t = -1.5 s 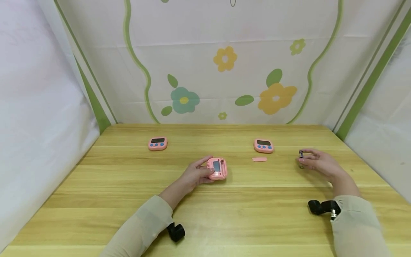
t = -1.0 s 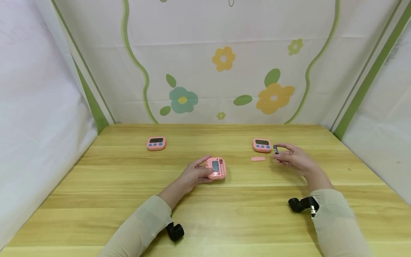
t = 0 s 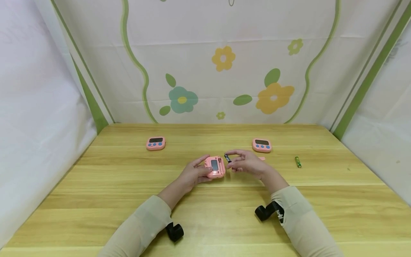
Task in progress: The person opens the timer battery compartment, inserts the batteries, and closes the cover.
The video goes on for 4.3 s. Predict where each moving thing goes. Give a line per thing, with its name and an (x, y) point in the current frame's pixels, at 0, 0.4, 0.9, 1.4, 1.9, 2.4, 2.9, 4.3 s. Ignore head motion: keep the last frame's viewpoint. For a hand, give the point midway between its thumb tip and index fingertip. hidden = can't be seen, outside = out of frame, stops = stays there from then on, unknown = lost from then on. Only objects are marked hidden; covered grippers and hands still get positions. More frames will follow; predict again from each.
black battery: (228, 158) (223, 162) (222, 164) (221, 166) stops
right hand: (228, 160) (223, 164) (221, 166) (221, 168) (221, 165) (221, 166) (221, 167) (248, 153)

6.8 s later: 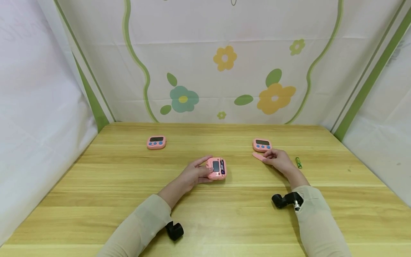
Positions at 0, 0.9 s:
pink battery cover: (259, 156) (249, 160)
right hand: (265, 159) (253, 155)

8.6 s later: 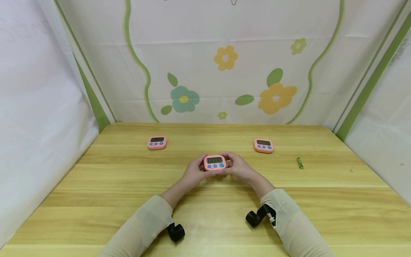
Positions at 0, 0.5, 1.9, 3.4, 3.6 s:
pink digital timer: (215, 163) (213, 157) (211, 143) stops
left hand: (211, 163) (210, 157) (207, 142) stops
right hand: (218, 165) (222, 158) (228, 158) stops

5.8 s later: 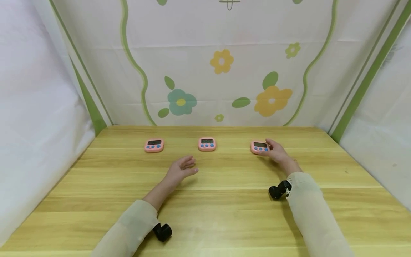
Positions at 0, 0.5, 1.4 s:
pink digital timer: (260, 148) (258, 148) (241, 150)
right hand: (264, 146) (262, 148) (245, 149)

